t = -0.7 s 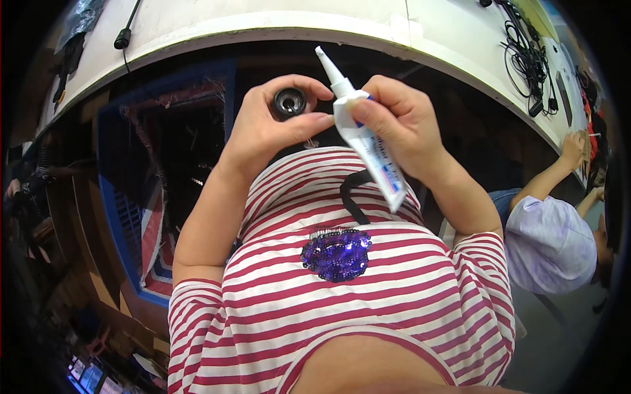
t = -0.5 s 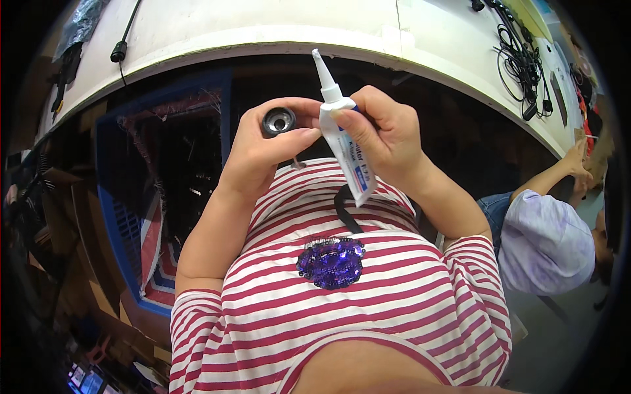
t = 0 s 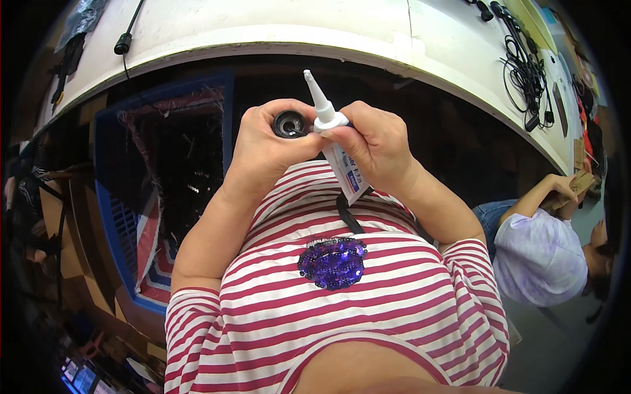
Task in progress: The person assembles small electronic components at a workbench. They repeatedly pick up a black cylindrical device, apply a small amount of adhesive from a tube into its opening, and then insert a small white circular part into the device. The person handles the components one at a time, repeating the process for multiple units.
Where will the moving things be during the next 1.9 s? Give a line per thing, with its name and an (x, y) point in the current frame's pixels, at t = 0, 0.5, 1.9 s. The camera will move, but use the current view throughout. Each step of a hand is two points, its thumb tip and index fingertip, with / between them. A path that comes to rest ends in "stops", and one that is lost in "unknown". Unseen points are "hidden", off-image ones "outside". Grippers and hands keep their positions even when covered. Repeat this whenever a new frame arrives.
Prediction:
white adhesive tube: (335, 141) (337, 145) (380, 159)
right hand: (324, 134)/(340, 128) (326, 131)/(340, 134) (344, 120)/(342, 149)

